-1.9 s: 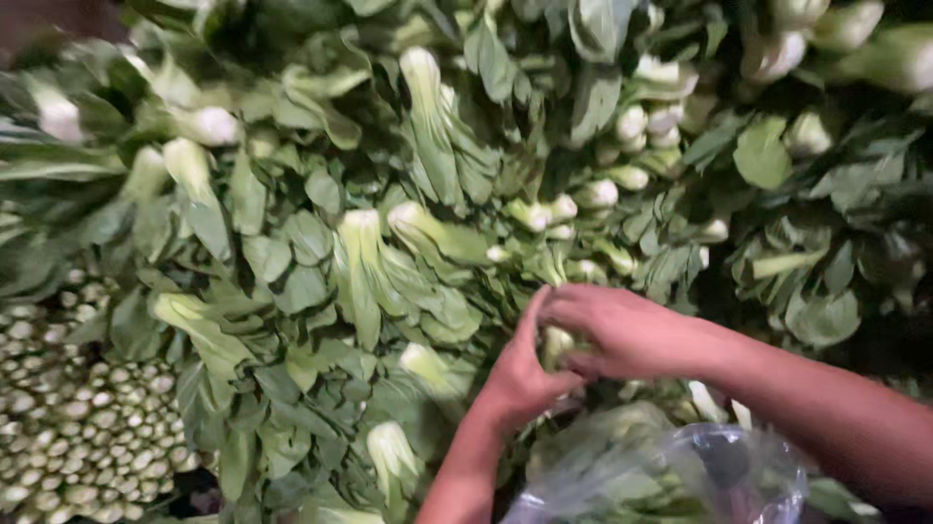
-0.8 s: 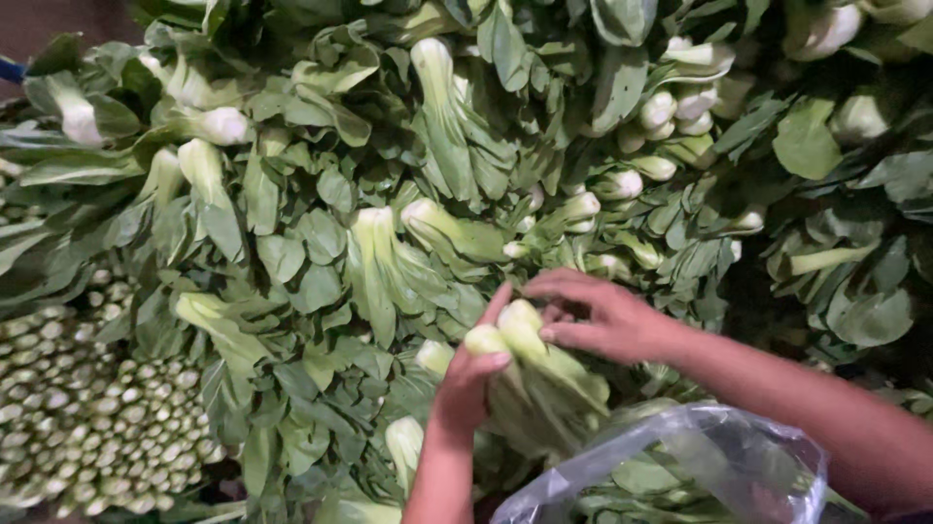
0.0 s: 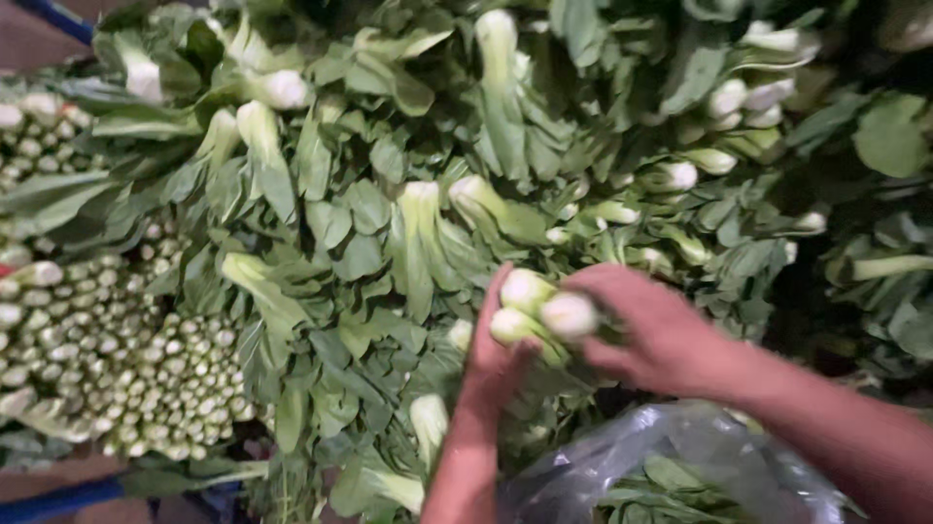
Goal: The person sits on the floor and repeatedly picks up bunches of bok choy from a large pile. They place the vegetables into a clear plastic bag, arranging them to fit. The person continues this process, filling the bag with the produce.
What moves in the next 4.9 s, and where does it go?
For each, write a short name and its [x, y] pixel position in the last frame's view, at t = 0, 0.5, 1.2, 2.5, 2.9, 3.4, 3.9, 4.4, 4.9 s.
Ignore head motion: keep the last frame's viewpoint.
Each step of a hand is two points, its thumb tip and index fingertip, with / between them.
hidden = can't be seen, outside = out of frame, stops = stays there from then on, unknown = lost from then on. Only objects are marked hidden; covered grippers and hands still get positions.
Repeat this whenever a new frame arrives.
bunch of bok choy: [536, 323] [496, 351] [538, 368] [536, 344] [532, 428] [538, 423] [530, 381] [553, 363] [543, 366]
left hand: [540, 335]/[509, 263] [504, 363]/[484, 309] [531, 399]/[523, 325] [522, 369]/[510, 311] [506, 396]/[514, 358] [497, 384]/[514, 359] [483, 359]/[520, 343] [524, 379]/[512, 327] [541, 392]/[518, 338]
right hand: [584, 343]/[569, 282] [666, 329]/[679, 324] [567, 356]/[556, 316] [565, 327]/[562, 286] [574, 257]/[568, 241] [619, 256]/[620, 237] [616, 355]/[613, 283] [592, 359]/[598, 295] [549, 376]/[584, 302]

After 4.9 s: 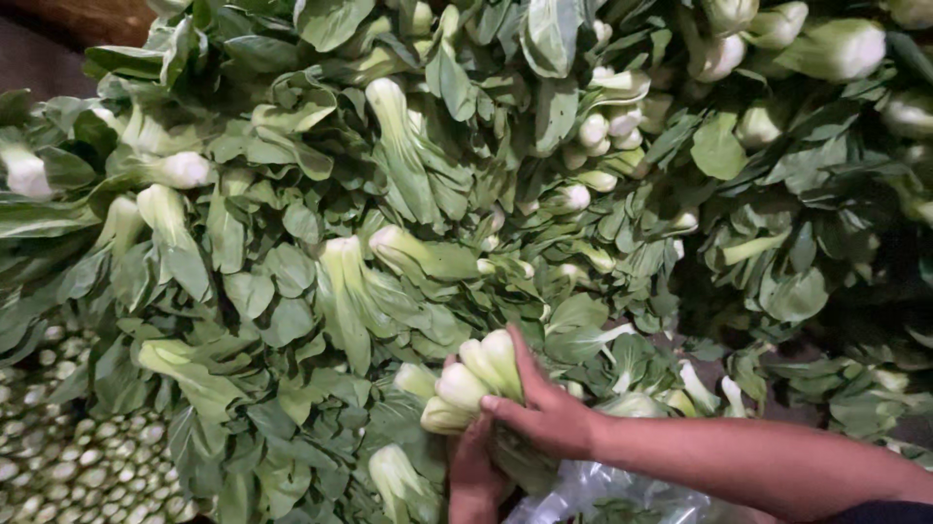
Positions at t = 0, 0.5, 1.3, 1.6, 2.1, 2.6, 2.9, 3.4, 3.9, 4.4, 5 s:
bunch of bok choy: [484, 393] [462, 383] [447, 387] [433, 395] [413, 395] [424, 458] outside outside outside outside [610, 430]
left hand: [486, 419]/[458, 370] [483, 398]/[475, 354] [438, 368]/[436, 324] [420, 357]/[421, 315] [405, 343]/[409, 294] outside/[361, 395] outside/[359, 455] outside/[434, 474] outside/[473, 456] outside/[497, 499] outside/[519, 421]
right hand: [488, 401]/[510, 324] [475, 391]/[484, 320] outside outside [565, 49]/outside [470, 486]/[493, 379] [566, 453]/[541, 410] outside/[550, 452] outside/[595, 441] outside/[584, 419] outside/[601, 393]

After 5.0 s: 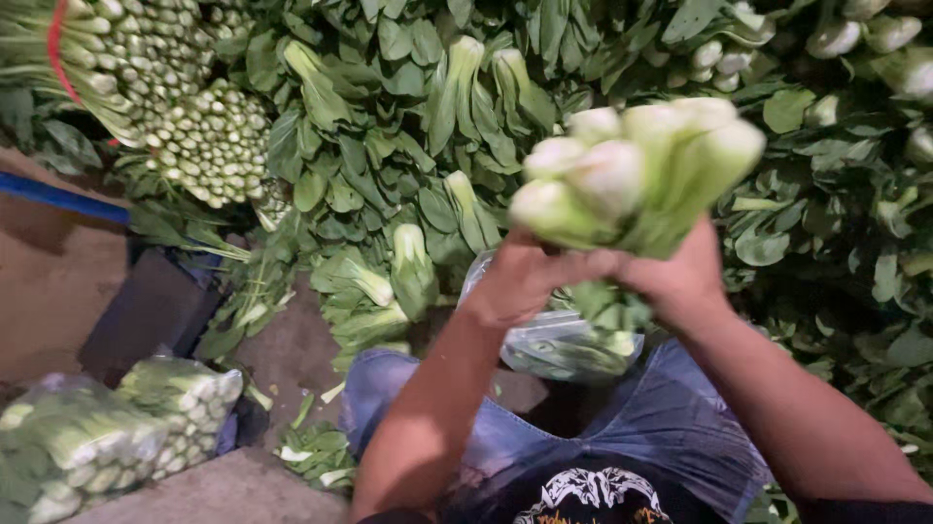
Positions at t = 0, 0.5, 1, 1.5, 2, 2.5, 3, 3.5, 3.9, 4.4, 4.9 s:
bunch of bok choy: [630, 186] [571, 335] [614, 291] [582, 316] [584, 325] [575, 343] [572, 356] [575, 365] [567, 372] [569, 376] [603, 327]
clear plastic bag: [561, 327] [574, 293] [584, 320] [574, 320] [568, 323] [571, 327] [582, 329] [582, 326] [576, 329] [577, 325] [589, 313]
left hand: [595, 257]/[573, 176] [528, 227]/[520, 246] [521, 279]/[509, 263] [511, 256]/[508, 250] [507, 258]/[505, 252] [518, 269]/[507, 249] [523, 272]/[525, 263] [532, 263]/[533, 256] [528, 257]/[529, 257] [537, 260]/[534, 263] [528, 302]/[512, 271]
right hand: [606, 258]/[632, 176] [573, 375]/[598, 290] [594, 332]/[637, 266] [577, 360]/[594, 287] [564, 358]/[540, 298] [525, 336]/[534, 299] [528, 295]/[527, 290] [530, 325]/[531, 309] [534, 314]/[539, 302] [536, 315]/[537, 312] [549, 347]/[536, 314]

